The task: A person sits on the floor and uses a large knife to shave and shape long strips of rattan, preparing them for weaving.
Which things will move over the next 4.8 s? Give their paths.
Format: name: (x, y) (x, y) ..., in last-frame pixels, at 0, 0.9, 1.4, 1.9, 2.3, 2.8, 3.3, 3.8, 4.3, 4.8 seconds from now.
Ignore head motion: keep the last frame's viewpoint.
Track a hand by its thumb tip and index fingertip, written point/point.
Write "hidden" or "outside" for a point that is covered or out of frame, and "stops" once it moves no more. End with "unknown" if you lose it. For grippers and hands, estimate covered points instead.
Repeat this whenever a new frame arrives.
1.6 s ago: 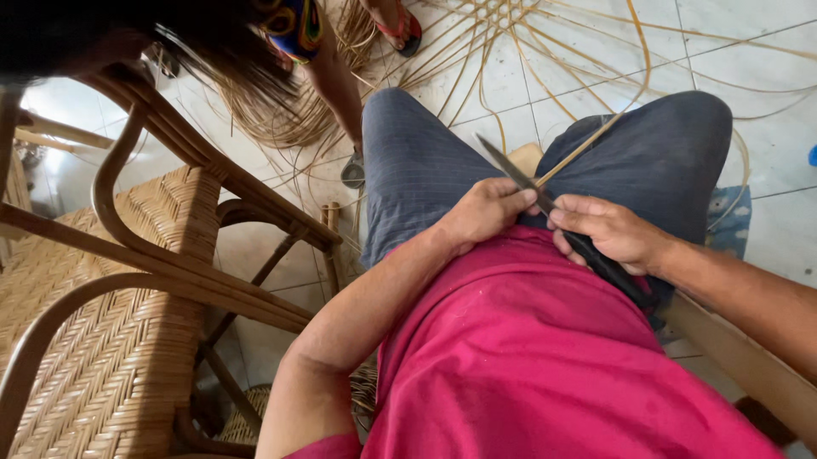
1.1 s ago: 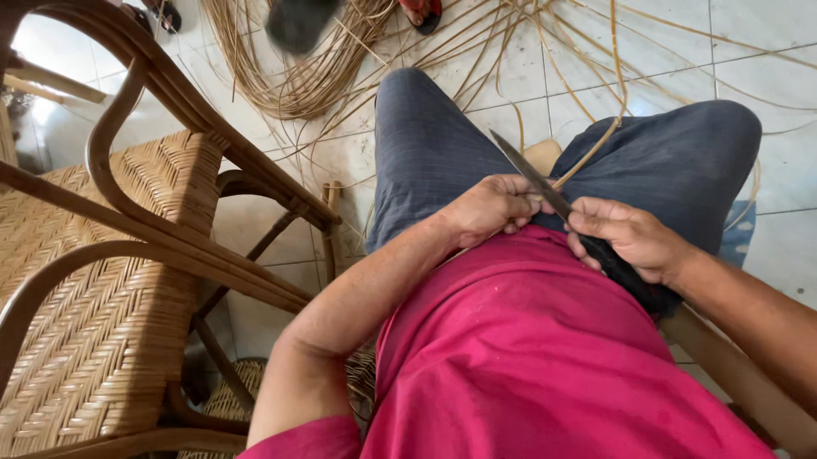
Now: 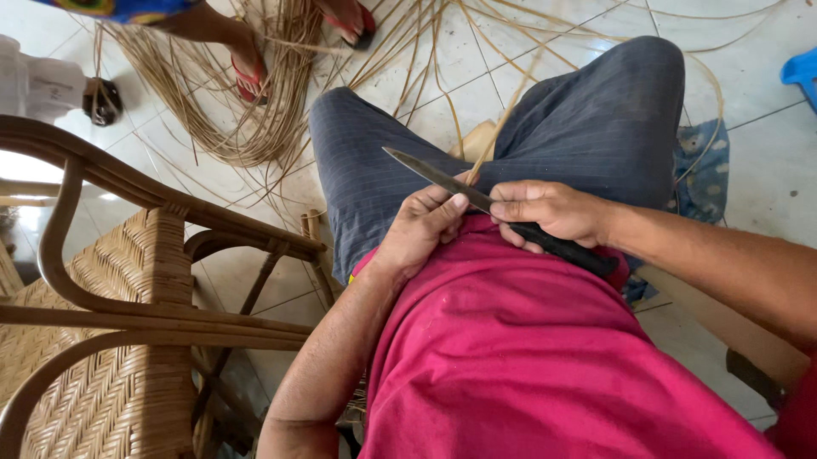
large black-handled knife: (495, 208) (488, 203) (495, 196) (533, 172) (477, 212) (488, 214) (536, 168) (597, 116) (536, 168) (512, 191)
long rattan strip: (498, 134) (507, 144) (509, 149) (499, 159) (473, 179) (472, 185) (443, 185) (438, 159) (446, 148) (442, 151)
left hand: (470, 194)/(479, 192) (464, 196)/(463, 203) (459, 205)/(471, 194) (422, 239)/(438, 220) (372, 268)/(386, 261) (397, 273)/(401, 268) (335, 305)/(335, 312) (401, 235)/(398, 237) (414, 231)/(411, 224) (417, 224)/(413, 219)
right hand: (493, 210)/(500, 225) (490, 209)/(493, 211) (501, 206)/(470, 177) (529, 166)/(505, 144) (477, 228)/(453, 199) (494, 229)/(469, 212) (542, 184)/(510, 161) (592, 132)/(582, 100) (541, 187)/(525, 169) (523, 211)/(504, 191)

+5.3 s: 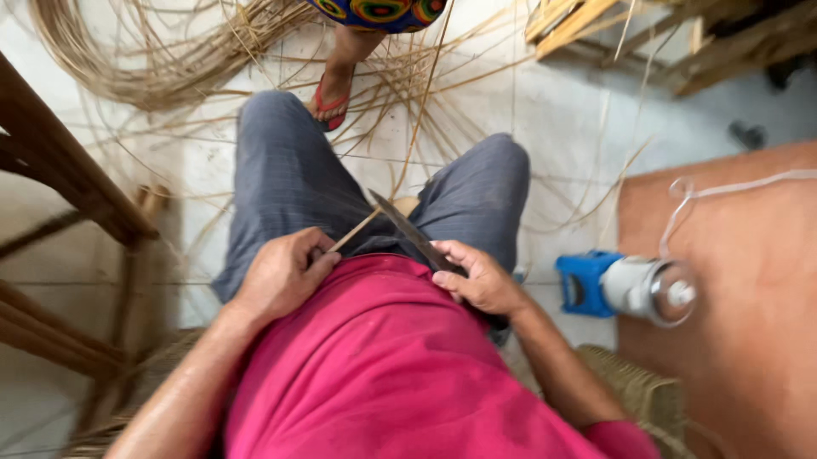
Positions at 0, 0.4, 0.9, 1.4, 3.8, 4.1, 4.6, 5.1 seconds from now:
large black-handled knife: (424, 246) (426, 252) (413, 243) (419, 239) hidden (519, 280) (415, 265) (434, 265)
long rattan strip: (393, 195) (369, 222) (374, 197) (381, 190) (401, 135) (422, 171) (424, 201) (413, 201)
left hand: (338, 258)/(336, 251) (330, 255)/(326, 252) (317, 249)/(316, 241) (317, 245)/(317, 239) (377, 188)/(386, 174) (396, 219)/(406, 200) (392, 263)/(400, 247) (380, 259)/(387, 251)
right hand: (438, 275)/(429, 248) (427, 282)/(419, 250) (416, 270)/(408, 249) (417, 261)/(411, 246) unknown

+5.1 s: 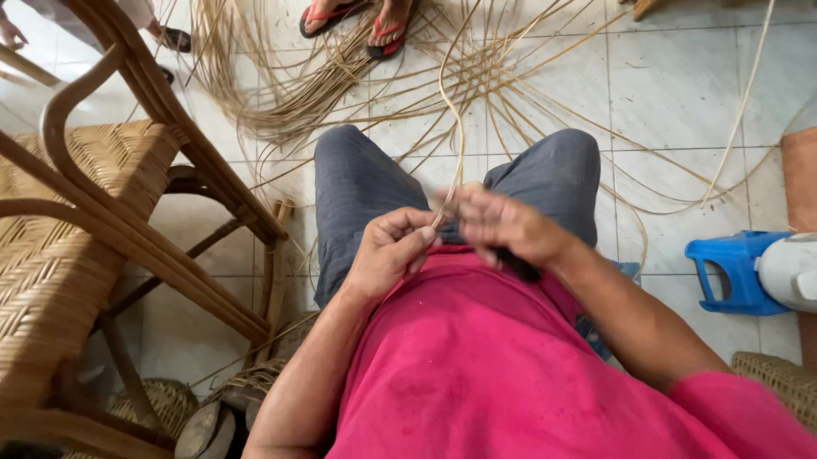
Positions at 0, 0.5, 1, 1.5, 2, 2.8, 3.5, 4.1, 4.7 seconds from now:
large black-handled knife: (479, 236) (484, 186) (478, 189) (470, 188) (491, 208) (482, 195) (493, 188) (485, 169) (477, 193)
long rattan strip: (456, 179) (462, 174) (452, 188) (448, 183) (472, 182) (464, 190) (463, 195) (467, 191) (459, 192)
left hand: (430, 233)/(437, 227) (396, 258)/(403, 255) (431, 219)/(446, 219) (422, 227)/(437, 209) (418, 231)/(425, 242) (438, 249)/(435, 244) (433, 262)/(431, 256) (431, 257)/(424, 266) (434, 249)/(430, 252)
right hand: (470, 228)/(443, 194) (484, 186)/(457, 167) (479, 195)/(459, 173) (476, 196)/(448, 174) (473, 210)/(455, 184) (491, 197)/(464, 179) (487, 194)/(459, 179) (472, 198)/(464, 185) (458, 206)/(455, 184)

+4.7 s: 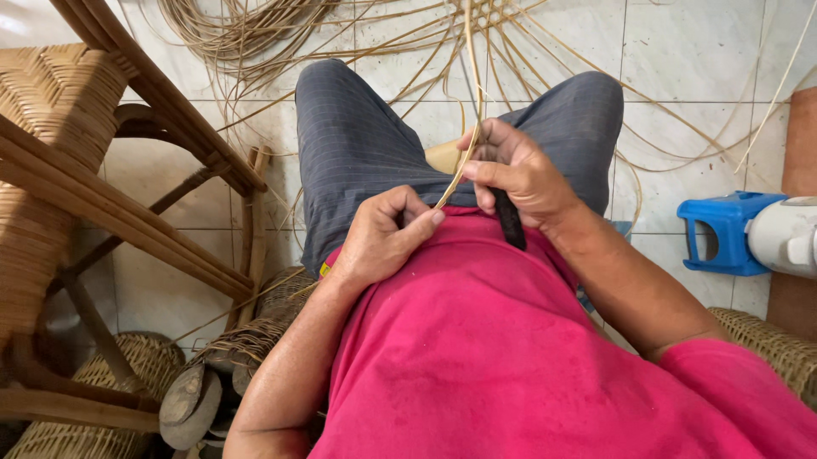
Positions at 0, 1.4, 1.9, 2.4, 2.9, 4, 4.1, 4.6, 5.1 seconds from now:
large black-handled knife: (492, 153) (508, 107) (519, 95) (476, 154) (472, 165) (458, 125) (452, 120) (459, 120) (480, 115)
long rattan strip: (470, 150) (481, 146) (491, 138) (465, 149) (444, 151) (438, 138) (437, 139) (442, 149) (451, 155)
left hand: (439, 215)/(433, 218) (437, 224)/(443, 217) (438, 230)/(443, 223) (428, 213)/(437, 205) (430, 206)/(435, 198) (434, 209)/(431, 184) (434, 202)/(429, 172) (432, 177)/(420, 178) (252, 161)/(241, 177)
right hand: (468, 167)/(466, 141) (486, 130)/(480, 131) (497, 109)/(485, 110) (485, 149)/(464, 169) (472, 171)/(476, 187) (441, 136)/(444, 137) (436, 132)/(440, 134) (444, 134)/(450, 140) (461, 125)/(469, 130)

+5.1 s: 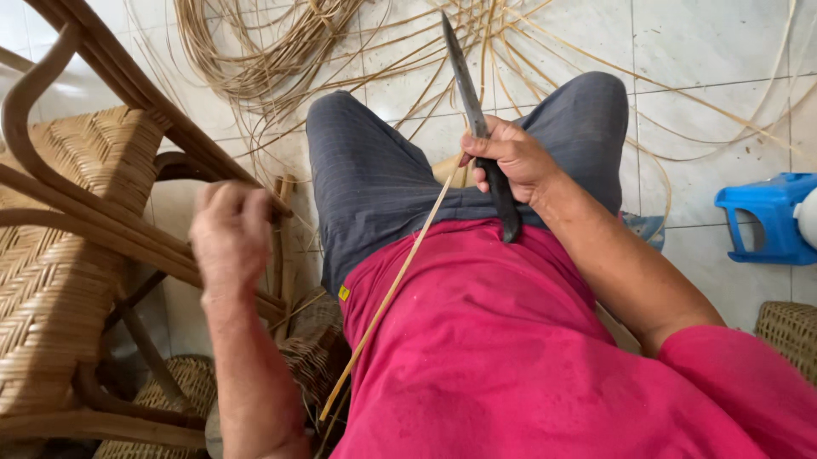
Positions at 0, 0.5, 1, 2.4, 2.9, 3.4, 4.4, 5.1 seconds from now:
large black-handled knife: (479, 128) (465, 136) (482, 186) (479, 96) (528, 76) (472, 170) (485, 155) (474, 138)
long rattan strip: (454, 168) (447, 155) (437, 152) (452, 152) (477, 137) (454, 155) (451, 148) (458, 139)
left hand: (269, 191)/(260, 207) (433, 189)/(442, 182) (421, 198)/(429, 190) (395, 249)/(406, 239) (437, 198)/(447, 183) (437, 205)/(449, 194) (435, 209)/(445, 198) (419, 218)/(434, 205)
right hand: (461, 139)/(469, 143) (453, 155)/(451, 152) (469, 193)/(453, 184) (455, 122)/(454, 115) (491, 89)/(498, 89) (483, 180)/(479, 186) (484, 184)/(483, 192) (476, 148)/(472, 167)

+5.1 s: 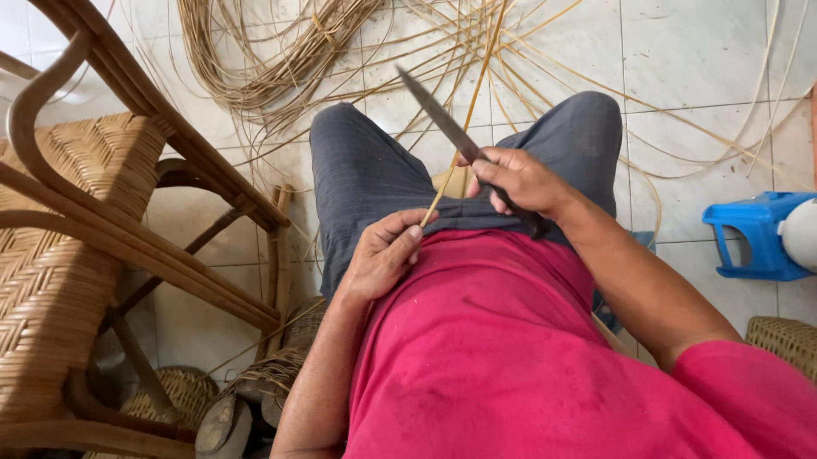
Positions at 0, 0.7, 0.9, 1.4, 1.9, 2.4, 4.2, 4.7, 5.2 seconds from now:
large black-handled knife: (472, 153) (454, 147) (428, 161) (464, 117) (226, 147) (467, 143) hidden hidden hidden
long rattan strip: (457, 153) (404, 170) (413, 170) (436, 155) (253, 195) (433, 173) (538, 112) (543, 91) (414, 151)
left hand: (419, 230)/(433, 217) (403, 194)/(416, 167) (411, 194)/(421, 165) (423, 211)/(425, 182) (336, 262)/(336, 253) (407, 221)/(422, 227) (370, 274)/(377, 271) (385, 276)/(392, 275) (402, 225)/(407, 226)
right hand: (474, 163)/(470, 181) (438, 200)/(438, 186) (417, 212)/(420, 196) (442, 143)/(434, 126) (267, 213)/(248, 198) (435, 156)/(448, 160) outside unknown

